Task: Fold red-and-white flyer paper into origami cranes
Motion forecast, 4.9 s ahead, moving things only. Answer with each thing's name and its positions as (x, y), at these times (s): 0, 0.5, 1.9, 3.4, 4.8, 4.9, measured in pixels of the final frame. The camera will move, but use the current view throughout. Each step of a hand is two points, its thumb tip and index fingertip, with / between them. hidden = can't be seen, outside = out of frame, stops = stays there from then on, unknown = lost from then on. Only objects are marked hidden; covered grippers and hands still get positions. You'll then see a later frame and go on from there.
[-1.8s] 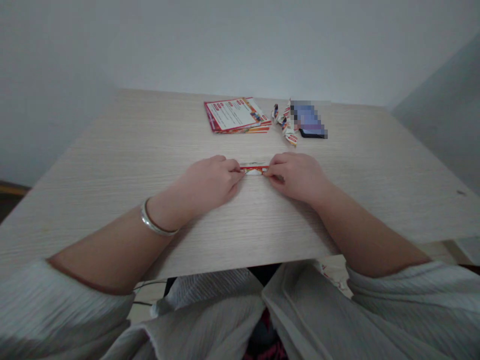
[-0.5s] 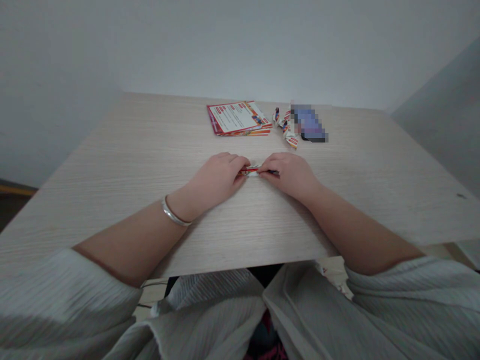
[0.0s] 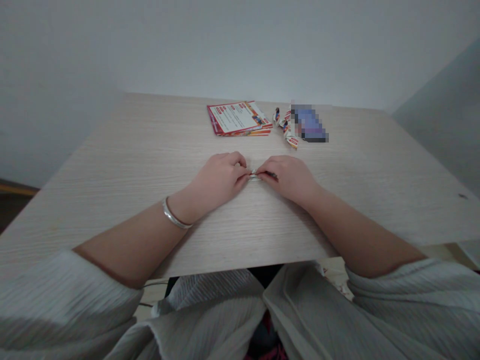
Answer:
right hand: (259, 174)/(256, 177) (258, 169)/(253, 173) (256, 178)/(254, 177) (269, 176)/(267, 178) (259, 176)/(257, 177) (262, 174)/(259, 177)

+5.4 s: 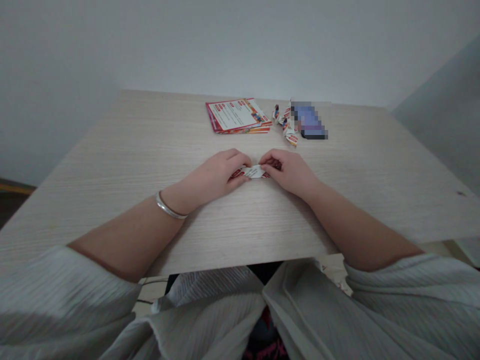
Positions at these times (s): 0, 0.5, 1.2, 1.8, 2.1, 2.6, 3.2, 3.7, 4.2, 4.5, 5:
left hand: (245, 177)/(249, 170) (243, 171)/(252, 168) (247, 170)/(244, 173) (249, 180)/(247, 183) (251, 180)/(251, 178) (247, 177)/(248, 173) (246, 172)/(247, 172) (249, 174)/(246, 179) (242, 171)/(247, 173) stops
right hand: (263, 168)/(260, 169) (261, 164)/(260, 166) (258, 168)/(254, 169) (258, 179)/(257, 181) (260, 174)/(260, 174) (261, 172)/(259, 175) (259, 173)/(258, 175) (258, 175)/(258, 178) (255, 172)/(259, 168) (259, 172)/(256, 172) (254, 172)/(255, 175)

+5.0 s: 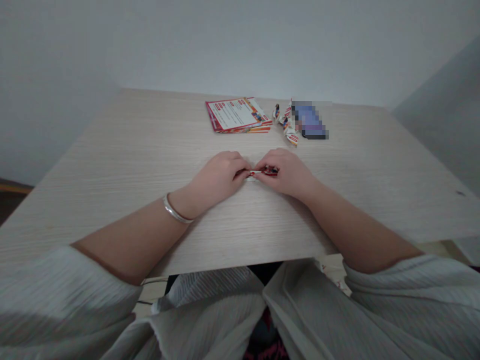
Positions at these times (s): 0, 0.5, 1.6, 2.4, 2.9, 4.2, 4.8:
left hand: (247, 172)/(248, 175) (249, 176)/(249, 177) (246, 176)/(258, 174) (249, 174)/(257, 172) (247, 171)/(253, 173) (253, 179)/(259, 166) (249, 188)/(254, 169)
right hand: (255, 172)/(256, 174) (258, 174)/(257, 176) (270, 169)/(266, 171) (271, 166)/(271, 170) (262, 168)/(268, 171) (263, 164)/(266, 157) (258, 168)/(260, 161)

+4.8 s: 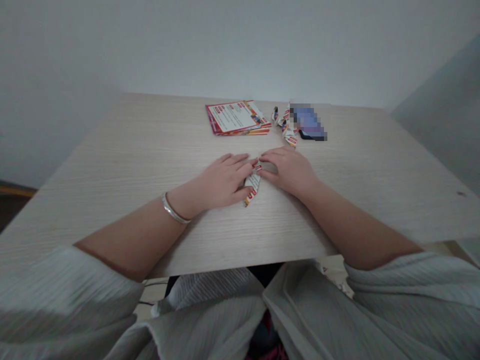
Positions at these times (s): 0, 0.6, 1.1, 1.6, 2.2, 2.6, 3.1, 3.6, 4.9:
left hand: (248, 189)/(253, 170) (249, 181)/(249, 175) (246, 181)/(246, 180) unknown
right hand: (257, 170)/(259, 163) (261, 179)/(256, 181) (263, 180)/(261, 182) (262, 179)/(259, 180) (262, 179)/(261, 181) (262, 178)/(260, 179) (257, 178)/(256, 178) (258, 176)/(262, 181) (253, 169)/(257, 174)

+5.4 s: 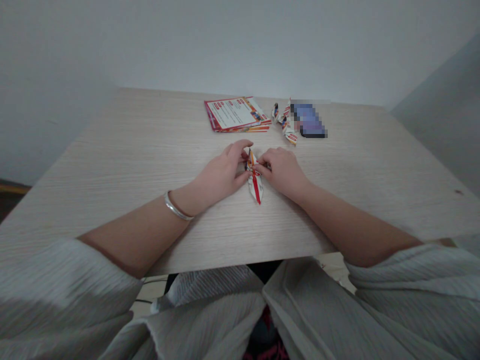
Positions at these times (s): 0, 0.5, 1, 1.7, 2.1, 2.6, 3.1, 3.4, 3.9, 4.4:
red-and-white folded flyer paper: (255, 178) (253, 177) (253, 177) (253, 178) (252, 179) (250, 181) (252, 180) (255, 178) (252, 166) (254, 171)
left hand: (249, 173)/(252, 147) (248, 171)/(250, 169) (250, 171)/(248, 171) (246, 169)/(247, 170) (248, 169)/(247, 170) (247, 170)/(245, 170) (246, 170)/(253, 155) (249, 170)/(249, 165) (247, 165)/(244, 165) (241, 164)/(238, 169)
right hand: (253, 165)/(257, 170) (254, 166)/(257, 169) (256, 165)/(257, 163) (253, 171)/(255, 169) (252, 170)/(253, 168) (250, 173)/(253, 169) (251, 172)/(252, 161) (255, 168)/(255, 167) (259, 173)/(257, 169) (263, 170)/(253, 171)

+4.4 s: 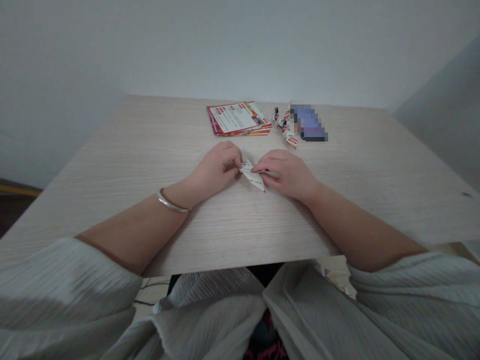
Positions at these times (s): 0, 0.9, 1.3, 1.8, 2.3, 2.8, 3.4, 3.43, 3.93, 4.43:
red-and-white folded flyer paper: (252, 174) (254, 176) (254, 171) (252, 166) (253, 164) (253, 164) (252, 165) stops
left hand: (239, 168)/(236, 172) (245, 180)/(247, 179) (246, 181)/(245, 179) (247, 173)/(245, 177) (248, 169)/(244, 177) (248, 170)/(245, 160) (249, 171)/(250, 163) (249, 171)/(250, 163) (248, 168)/(251, 167) (248, 172)/(248, 163)
right hand: (260, 174)/(250, 174) (257, 175)/(259, 180) (260, 177)/(259, 179) (256, 175)/(257, 176) (255, 169)/(259, 174) (256, 168)/(257, 171) (255, 168)/(257, 163) (254, 168)/(257, 163) (255, 168)/(256, 169) (250, 174)/(253, 169)

